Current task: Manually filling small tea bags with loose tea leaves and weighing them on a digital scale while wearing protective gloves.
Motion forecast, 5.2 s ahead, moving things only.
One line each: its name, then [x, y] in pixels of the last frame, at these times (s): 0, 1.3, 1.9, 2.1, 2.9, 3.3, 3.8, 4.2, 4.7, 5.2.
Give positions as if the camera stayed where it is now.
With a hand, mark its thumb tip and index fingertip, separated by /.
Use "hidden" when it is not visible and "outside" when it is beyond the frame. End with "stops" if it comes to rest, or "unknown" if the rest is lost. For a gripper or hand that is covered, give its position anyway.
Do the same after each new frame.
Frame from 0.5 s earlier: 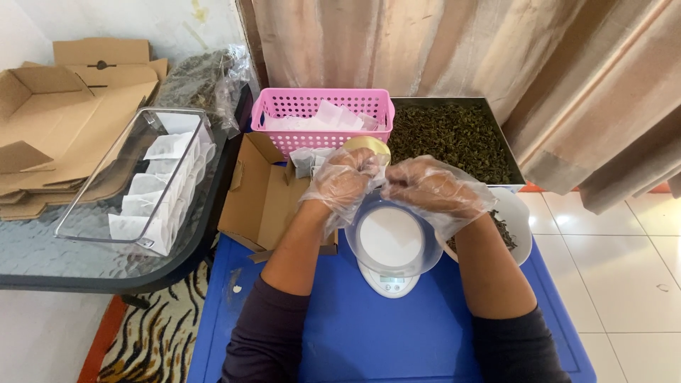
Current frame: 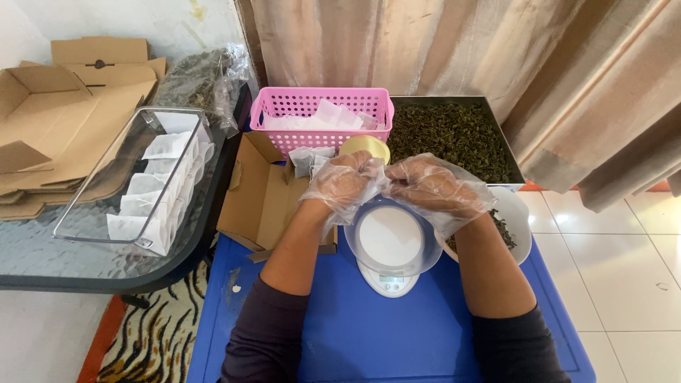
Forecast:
left hand: [375, 176]/[370, 174] [360, 177]/[363, 172] [384, 178]/[377, 179] [386, 179]/[375, 177] [376, 175]/[373, 174] [378, 175]/[376, 176] [381, 176]/[379, 175] [385, 179]/[383, 177] [383, 182]/[384, 180] [374, 173]/[377, 172]
right hand: [389, 190]/[377, 184] [448, 152]/[448, 150] [414, 170]/[412, 165] [406, 181]/[387, 165] [425, 156]/[419, 150] [441, 145]/[438, 147] [448, 139]/[444, 138] [400, 173]/[396, 173] [390, 179]/[393, 173] [398, 184]/[387, 180]

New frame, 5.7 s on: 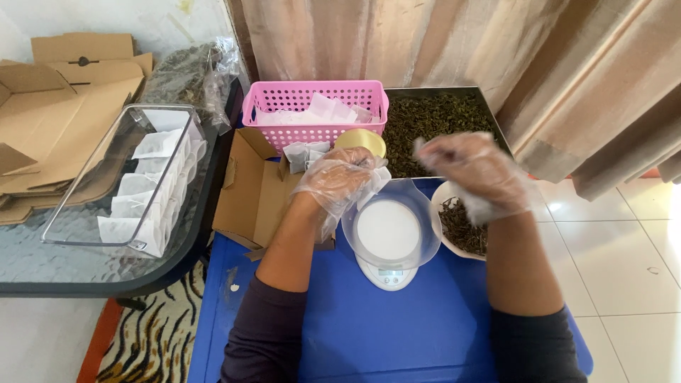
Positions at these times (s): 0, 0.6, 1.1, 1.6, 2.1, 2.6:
left hand: [373, 168]/[375, 170] [372, 176]/[375, 173] [376, 177]/[375, 181] [378, 172]/[371, 176] [390, 183]/[381, 181] [379, 181]/[383, 174]
right hand: [418, 159]/[412, 156] [415, 153]/[417, 148] [420, 156]/[417, 151] [442, 133]/[438, 126] [406, 169]/[403, 161] [402, 176]/[399, 177]

